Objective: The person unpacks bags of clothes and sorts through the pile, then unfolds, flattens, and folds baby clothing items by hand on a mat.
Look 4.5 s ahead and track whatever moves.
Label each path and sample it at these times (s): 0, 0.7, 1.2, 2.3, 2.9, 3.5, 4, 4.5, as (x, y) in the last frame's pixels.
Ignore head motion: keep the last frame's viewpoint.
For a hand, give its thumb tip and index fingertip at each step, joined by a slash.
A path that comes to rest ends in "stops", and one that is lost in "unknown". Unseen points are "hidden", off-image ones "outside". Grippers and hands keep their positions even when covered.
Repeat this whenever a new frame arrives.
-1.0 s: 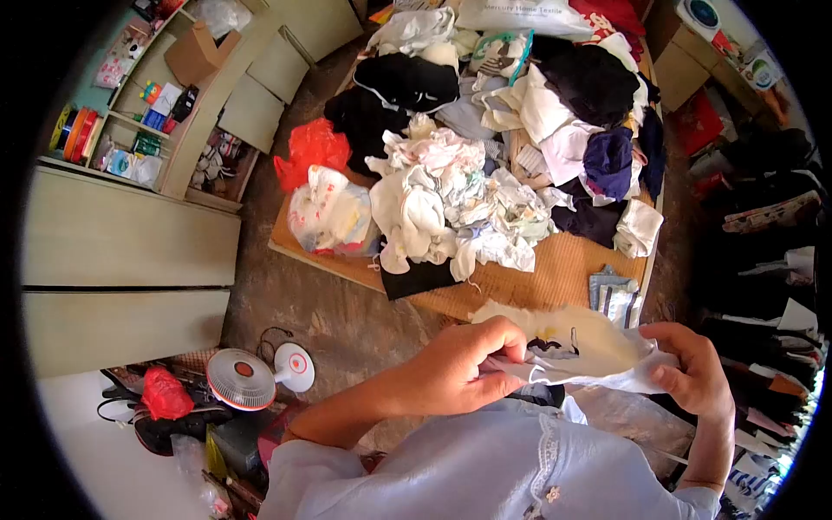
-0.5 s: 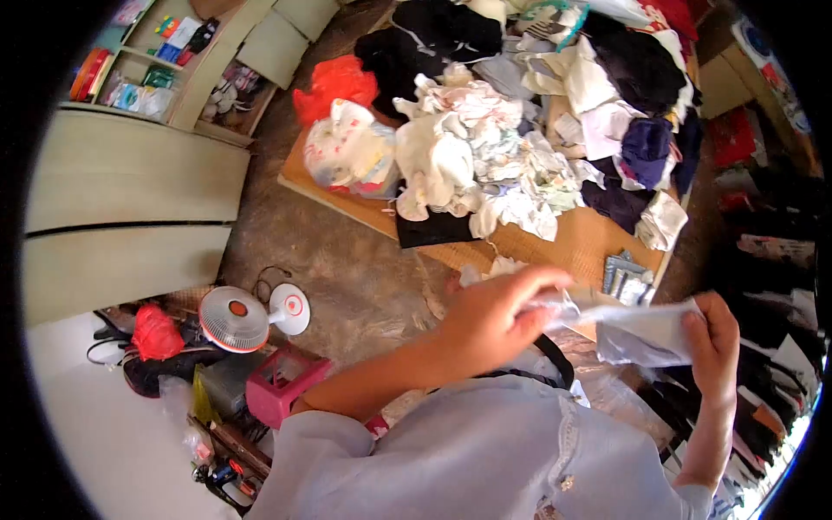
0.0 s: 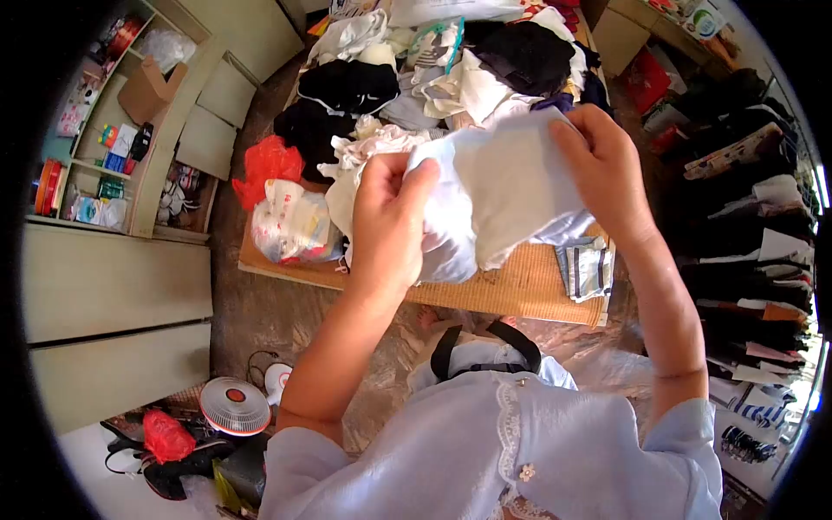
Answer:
light blue and white baby garment: (491, 188) (549, 212) (610, 214) (601, 231) (479, 273) (443, 248) (473, 212) (557, 191)
left hand: (431, 159)/(424, 162) (531, 101)/(535, 93) (617, 131)/(588, 79) (607, 148)/(602, 124) (532, 218)/(486, 152) (399, 118)/(386, 83) (424, 63)/(406, 42) (394, 16)/(388, 3)
right hand: (558, 127)/(561, 133) (555, 100)/(551, 106) (617, 77)/(596, 80) (636, 206)/(634, 158) (518, 293)/(509, 260) (508, 250)/(495, 248) (538, 258)/(538, 238) (618, 259)/(633, 223)

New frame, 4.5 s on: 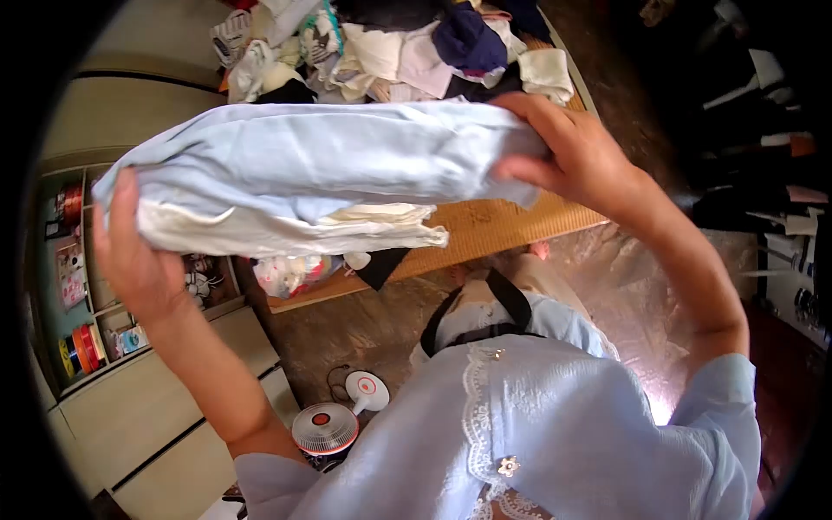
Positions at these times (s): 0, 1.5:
light blue and white baby garment: (318, 172) outside

